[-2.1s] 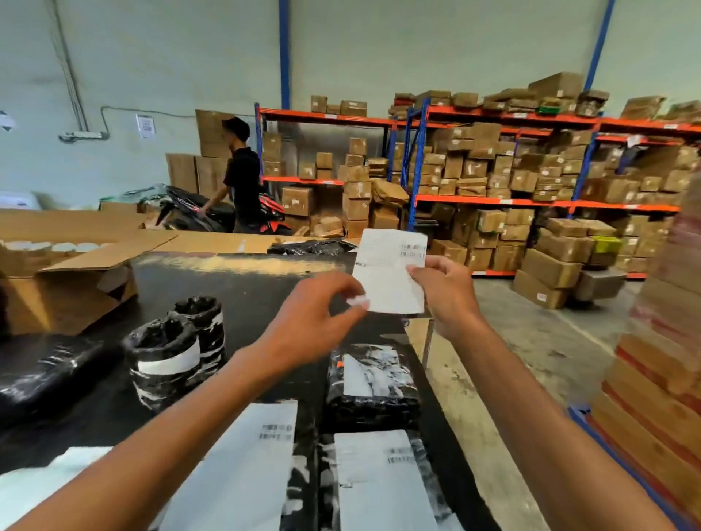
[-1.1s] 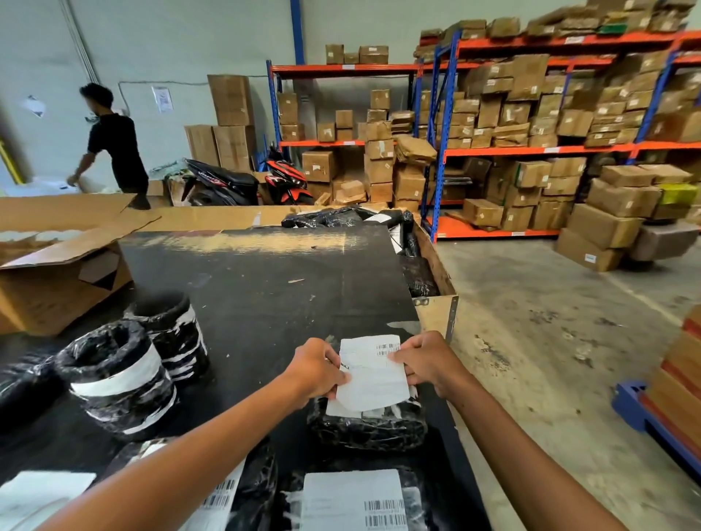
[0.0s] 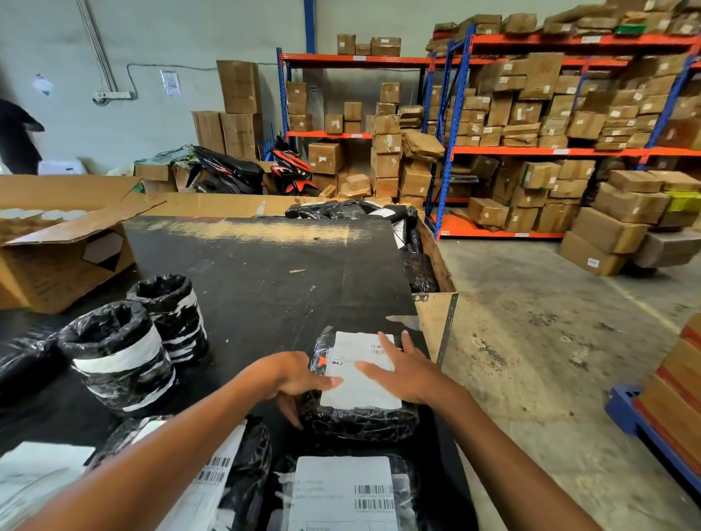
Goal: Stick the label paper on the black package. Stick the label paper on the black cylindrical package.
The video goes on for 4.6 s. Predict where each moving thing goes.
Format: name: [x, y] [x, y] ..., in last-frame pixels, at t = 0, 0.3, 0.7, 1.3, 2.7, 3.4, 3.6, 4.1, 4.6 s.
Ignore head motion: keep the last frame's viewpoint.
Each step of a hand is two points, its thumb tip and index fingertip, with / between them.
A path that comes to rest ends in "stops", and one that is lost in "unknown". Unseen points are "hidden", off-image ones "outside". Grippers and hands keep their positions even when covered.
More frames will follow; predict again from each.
white shipping label: [360, 370] [359, 367] [380, 351] [377, 469] [405, 462] stops
flat black wrapped package: [359, 391] [359, 387] [371, 389] [367, 529] [419, 472] stops
left hand: [345, 379]/[305, 368] [344, 380]/[310, 380] [342, 371]/[287, 408] outside outside outside outside outside outside
right hand: [358, 362]/[378, 330] [375, 387]/[390, 347] [400, 384]/[400, 346] outside/[385, 511] outside/[22, 492] outside outside outside unknown

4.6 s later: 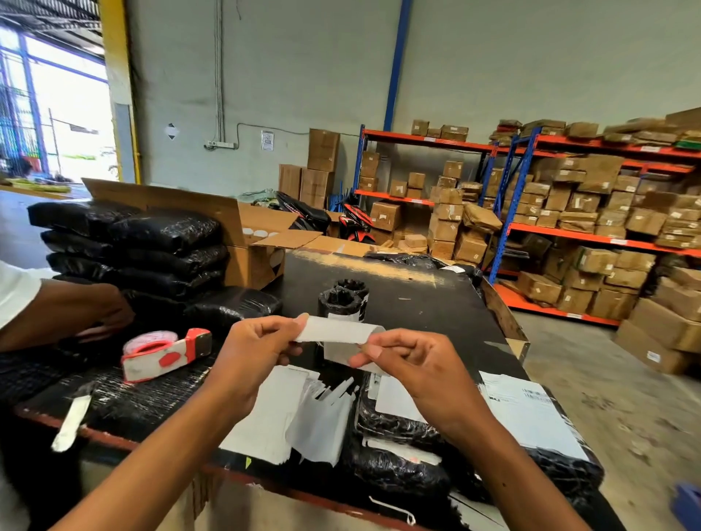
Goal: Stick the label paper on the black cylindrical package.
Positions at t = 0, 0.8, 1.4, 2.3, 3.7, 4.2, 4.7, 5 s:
white shipping label: [340, 333] [304, 330] [251, 337] [372, 259] [365, 295] [357, 294] stops
black cylindrical package: [340, 304] [340, 304] [340, 304] [340, 304] [340, 281] [341, 274] [350, 268] [357, 268]
left hand: [306, 318]/[313, 326] [262, 329]/[261, 356] [208, 317]/[218, 339] [356, 276]/[356, 270] [331, 268]/[345, 272] [336, 261]/[337, 265] [337, 254]/[333, 260] [337, 254]/[340, 264]
right hand: [366, 346]/[357, 348] [387, 301]/[388, 305] [368, 292]/[362, 306] [384, 262]/[382, 263] [381, 262]/[379, 273] [370, 263]/[373, 274] [374, 261]/[380, 268] [377, 266]/[397, 259]

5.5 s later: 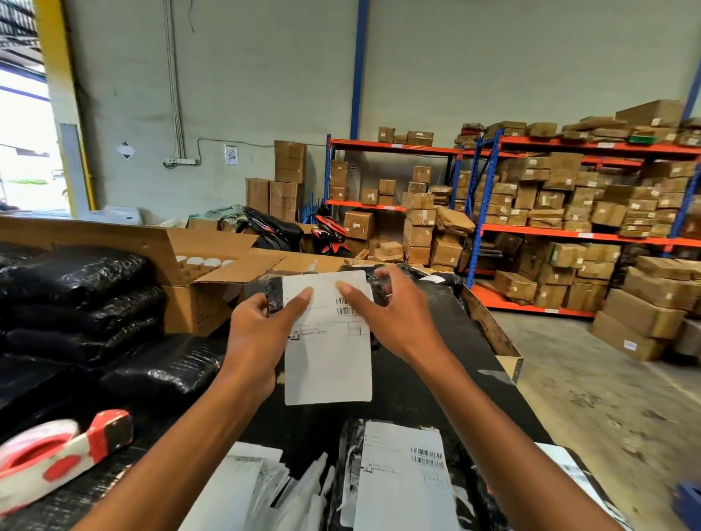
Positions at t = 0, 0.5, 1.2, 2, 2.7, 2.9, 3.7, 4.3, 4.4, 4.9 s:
white shipping label: [326, 338] [315, 333] [336, 323] [362, 330] [406, 351] [443, 347] [549, 396] [535, 412] [535, 412] [549, 427]
black cylindrical package: [326, 303] [319, 297] [334, 299] [363, 316] [409, 356] [443, 349] [553, 397] [538, 406] [538, 406] [551, 416]
left hand: [308, 288]/[301, 287] [298, 274]/[297, 275] [326, 291]/[315, 290] [364, 339]/[363, 313] [385, 377]/[384, 340] [418, 376]/[416, 327] [535, 362]/[568, 368] [549, 368]/[527, 371] [553, 369]/[528, 373] [573, 379]/[528, 367]
right hand: [342, 282]/[372, 269] [347, 298]/[363, 269] [357, 310]/[372, 261] [361, 326]/[392, 262] [431, 391]/[438, 313] [474, 406]/[474, 319] [546, 445]/[567, 391] [590, 378]/[584, 416] [587, 378]/[584, 414] [620, 404]/[597, 432]

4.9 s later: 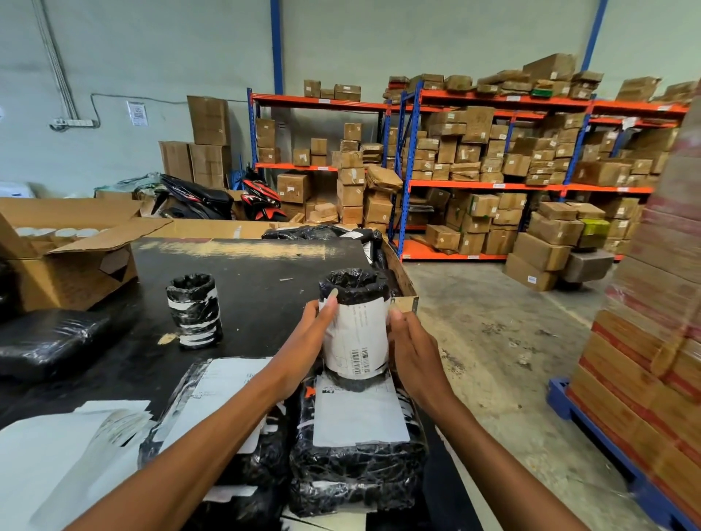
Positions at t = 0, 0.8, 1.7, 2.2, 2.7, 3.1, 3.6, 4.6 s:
white shipping label: hidden [6, 494] outside outside outside outside outside [5, 361]
left hand: [341, 291]/[343, 292] [28, 401]/[13, 407] [10, 427]/outside outside outside outside outside outside
right hand: [393, 309]/[387, 335] [67, 407]/[80, 411] [71, 442]/[99, 439] [44, 390]/[34, 421] [23, 383]/[1, 395] [4, 383]/outside [1, 357]/outside [157, 261]/[131, 262]

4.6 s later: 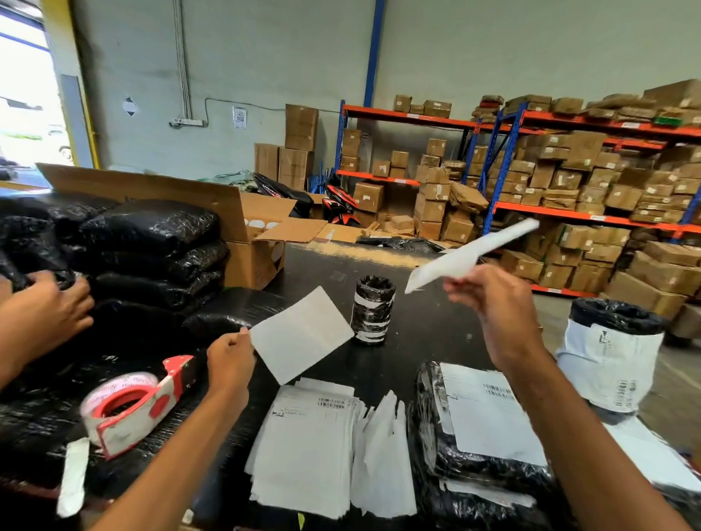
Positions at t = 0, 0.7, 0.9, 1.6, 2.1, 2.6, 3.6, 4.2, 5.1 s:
white shipping label: [300, 334] [340, 282] [367, 293] [450, 274] [451, 286] [432, 304] [424, 284] [442, 290] [449, 274]
black cylindrical package: [372, 310] [372, 310] [372, 310] [371, 311] [398, 283] [402, 272] [398, 262] [422, 266] [428, 277]
label backing sheet: [469, 256] [385, 456] [385, 456] hidden hidden hidden hidden hidden hidden
left hand: [245, 329]/[253, 347] [298, 290]/[307, 300] [333, 302]/[336, 297] [394, 305]/[387, 291] [391, 261]/[402, 266] [397, 246]/[400, 259] [388, 241]/[387, 246] [427, 262]/[412, 260] [408, 301]/[423, 270]
right hand: [467, 269]/[452, 268] [357, 383]/[386, 397] [384, 291]/[377, 305] [460, 273]/[456, 263] [457, 266]/[445, 271] [429, 271]/[423, 293] [445, 267]/[455, 289] [449, 261]/[443, 277] [447, 314]/[454, 261]

